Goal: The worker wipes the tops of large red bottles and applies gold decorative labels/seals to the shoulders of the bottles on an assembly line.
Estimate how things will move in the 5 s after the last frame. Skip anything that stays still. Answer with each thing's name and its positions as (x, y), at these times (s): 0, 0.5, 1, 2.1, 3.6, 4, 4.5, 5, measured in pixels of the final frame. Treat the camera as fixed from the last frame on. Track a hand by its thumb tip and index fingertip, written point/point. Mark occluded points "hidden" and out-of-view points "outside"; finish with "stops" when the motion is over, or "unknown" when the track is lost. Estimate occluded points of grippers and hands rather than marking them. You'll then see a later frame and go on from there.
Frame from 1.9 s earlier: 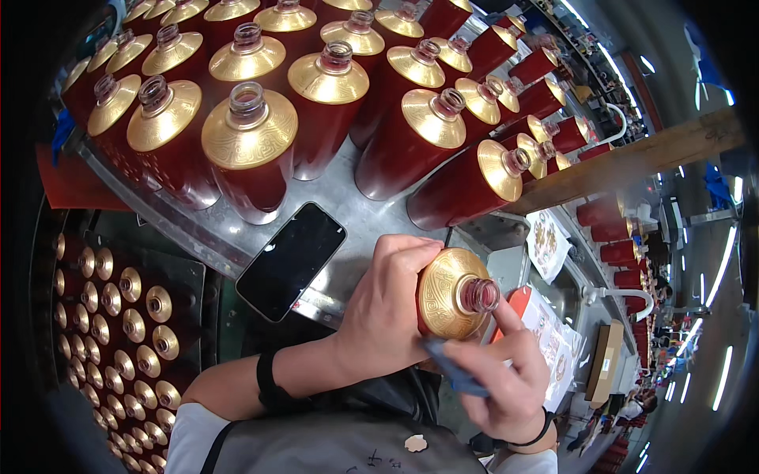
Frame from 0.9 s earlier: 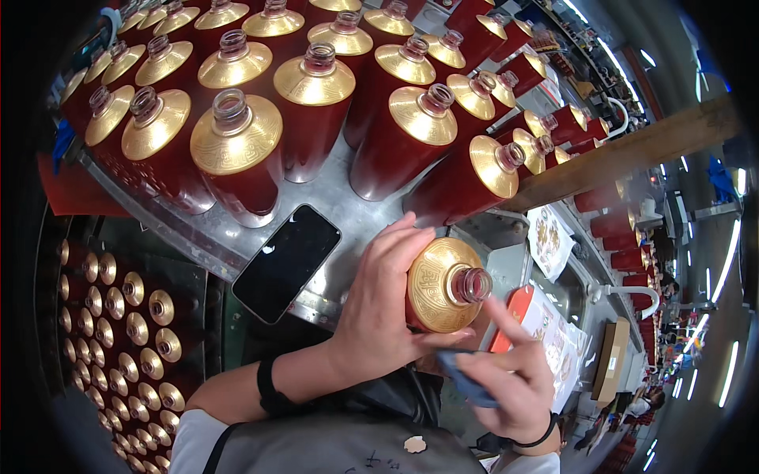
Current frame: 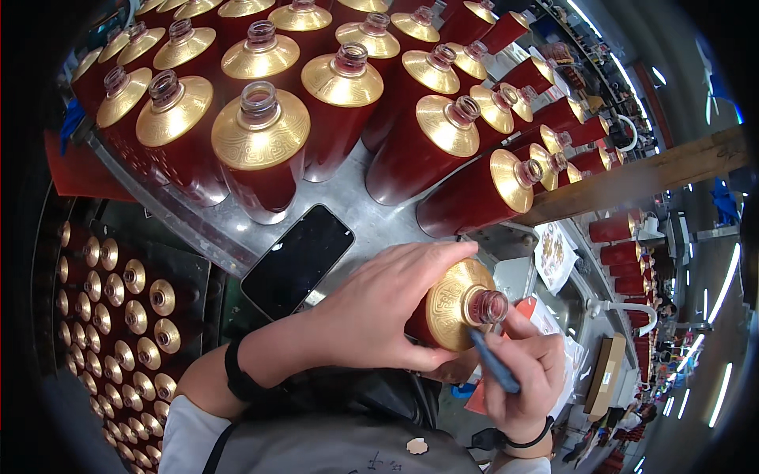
red bottle with gold shoulder: (455, 306) (454, 306) (452, 315) (456, 317) (462, 331) (453, 312) (403, 210) (409, 219)
blue squeegee: (495, 361) (484, 377) (491, 384) (466, 375) (513, 253) (542, 293) (564, 313) (604, 249)
left hand: (449, 357)/(471, 254) (452, 359)/(462, 236) (448, 357)/(462, 261) (463, 353)/(450, 275) (445, 365)/(474, 272) (448, 354)/(474, 262) (415, 260)/(399, 166) (395, 246)/(369, 165)
right hand: (474, 357)/(479, 341) (476, 365)/(483, 348) (466, 387)/(468, 370) (457, 388)/(446, 367) (503, 275)/(502, 241) (534, 296)/(547, 280) (563, 312)/(573, 288) (616, 223)/(602, 232)

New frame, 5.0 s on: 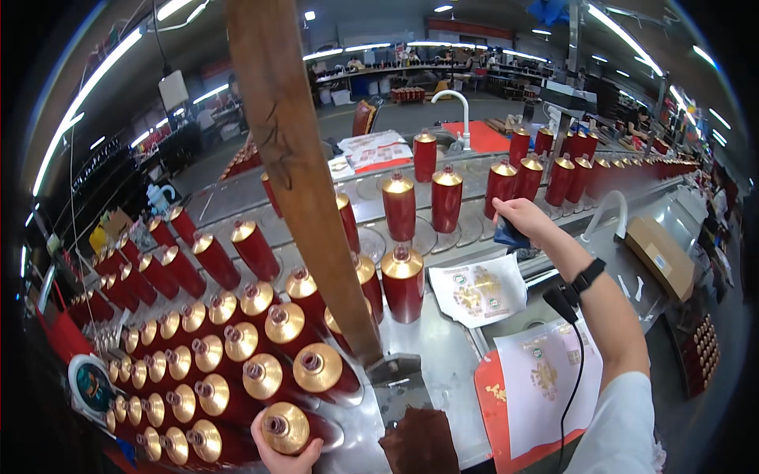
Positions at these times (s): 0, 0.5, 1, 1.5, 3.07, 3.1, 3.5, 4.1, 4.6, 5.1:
blue squeegee: (511, 233) (453, 196) (470, 217) hidden (509, 206) (510, 206) (465, 196) (422, 221) hidden hidden
red bottle with gold shoulder: (500, 187) (500, 187) (443, 206) (461, 407) (497, 197) (496, 198) (484, 191) (484, 191) (484, 191) hidden
red bottle with gold shoulder: (528, 179) (528, 179) (528, 179) (528, 179) (528, 179) (528, 179) (528, 179) (405, 211) (438, 214) (481, 364)
black smartphone with pink back: (287, 472) (287, 472) (287, 472) (287, 472) (287, 472) (287, 472) (287, 472) (287, 472) (287, 472) (293, 458)
left hand: (316, 439)/(268, 411) (337, 465)/(264, 425) outside/(251, 458) outside/(305, 460) outside outside outside/(330, 464) outside/(336, 470) outside outside/(290, 451)
right hand: (493, 204)/(494, 225) (423, 185)/(440, 164) (439, 195)/(461, 172) (493, 358)/(448, 313) (488, 180)/(509, 163) (489, 180)/(509, 163) (429, 169)/(440, 147) (393, 205)/(411, 181) (430, 201)/(448, 176) (500, 406)/(479, 274)

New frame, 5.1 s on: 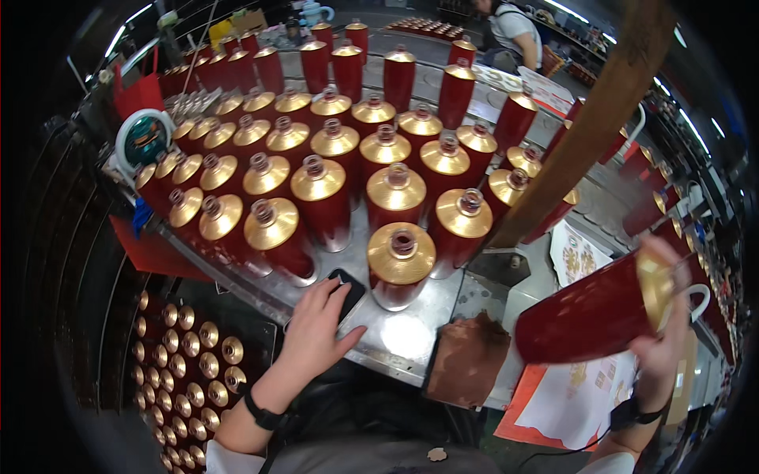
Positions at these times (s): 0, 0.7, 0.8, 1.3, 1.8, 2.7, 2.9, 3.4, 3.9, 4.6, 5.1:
blue squeegee: hidden hidden hidden hidden hidden hidden hidden (554, 400) (621, 430) (626, 417) (622, 418)
red bottle with gold shoulder: (599, 310) (412, 350) (413, 348) (418, 350) (423, 346) (423, 343) (422, 344) (434, 336) stops
black smartphone with pink back: (343, 294) (332, 296) (335, 299) (246, 308) (190, 232) (182, 243) stops
left hand: (358, 330)/(345, 285) (341, 324)/(325, 285) (343, 326)/(325, 286) (256, 337)/(229, 297) (202, 244)/(178, 229) (191, 257)/(159, 241) (191, 271)/(178, 254) (347, 372)/(320, 297) (337, 309)/(311, 261) (370, 288)/(342, 217) (338, 281)/(287, 213)
right hand: (632, 344)/(647, 238) (422, 377)/(436, 300) (428, 375)/(446, 299) (438, 370)/(458, 292) (439, 374)/(463, 296) (441, 381)/(461, 298) (437, 382)/(458, 299) (542, 365)/(555, 331) (633, 401)/(633, 399) (638, 385)/(635, 383) (621, 396)/(624, 404)

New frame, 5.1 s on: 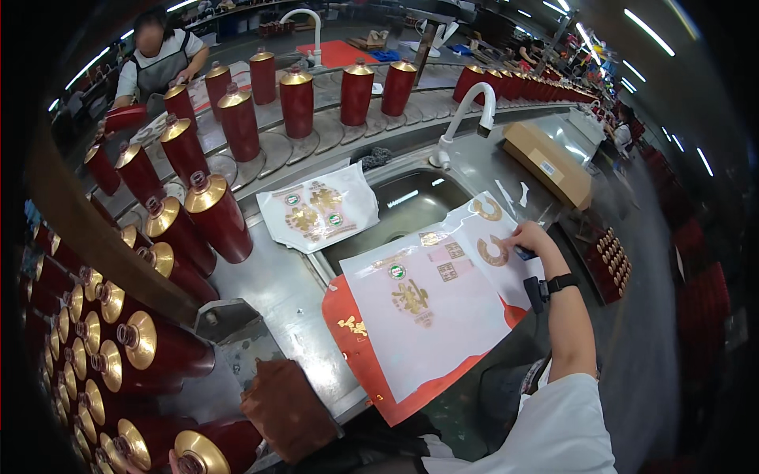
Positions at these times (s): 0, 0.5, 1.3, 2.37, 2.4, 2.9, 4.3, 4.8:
blue squeegee: (525, 250) (499, 232) (475, 201) outside outside outside outside outside
curved gold decal: (491, 250) (464, 230) (404, 224) outside outside (206, 468) (209, 462) (201, 469)
right hand: (501, 240)/(514, 238) (474, 228)/(476, 212) (446, 191)/(449, 188) outside/(228, 457) outside/(225, 453) (249, 458)/(216, 421) (245, 455)/(217, 416) (243, 456)/(214, 416)

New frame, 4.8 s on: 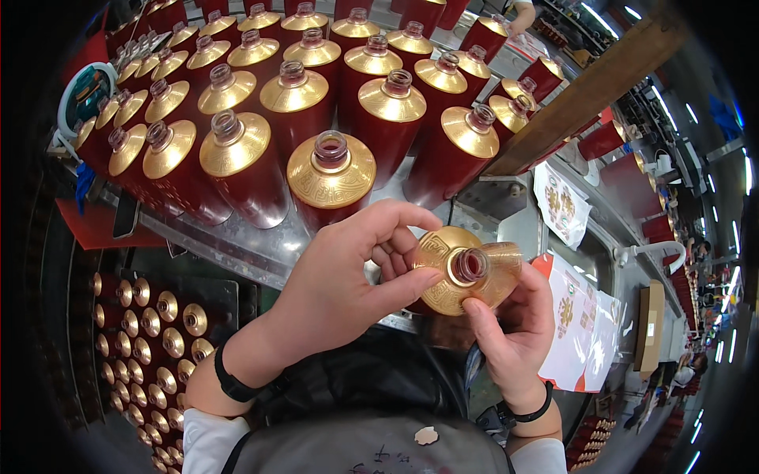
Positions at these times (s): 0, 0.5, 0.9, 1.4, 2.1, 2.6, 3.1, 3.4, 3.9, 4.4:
blue squeegee: (472, 365) (470, 366) (471, 365) (484, 352) (490, 334) (491, 334) (490, 334) (490, 337) (495, 341) (496, 341)
red bottle with gold shoulder: (448, 271) (448, 271) (448, 271) (435, 268) (423, 262) stops
curved gold decal: (472, 289) (473, 290) (473, 289) (469, 280) (451, 256) (451, 253) (450, 253) (451, 255) (455, 257) (457, 257)
left hand: (434, 279)/(432, 228) (435, 278)/(433, 223) (434, 279)/(430, 226) (450, 328)/(426, 223) (415, 283)/(407, 218) (425, 296)/(405, 210) (423, 293)/(405, 213) (420, 292)/(407, 214) (439, 298)/(412, 212) (437, 296)/(419, 213)
right hand: (465, 307)/(501, 257) (463, 309)/(501, 259) (463, 309)/(499, 257) (463, 303)/(490, 244) (455, 278)/(466, 224) (455, 274)/(460, 224) (450, 281)/(458, 222) (449, 288)/(456, 224) (455, 284)/(468, 220) (459, 282)/(465, 218)

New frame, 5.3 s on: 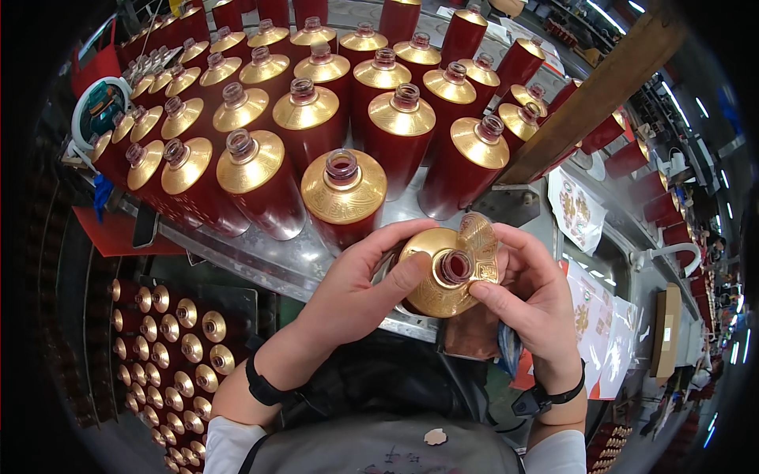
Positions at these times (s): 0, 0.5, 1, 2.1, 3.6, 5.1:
left hand: (422, 259)/(436, 226) (422, 267)/(434, 227) (423, 252)/(440, 228) (444, 293)/(444, 228) (431, 287)/(444, 225) (434, 292)/(445, 226)

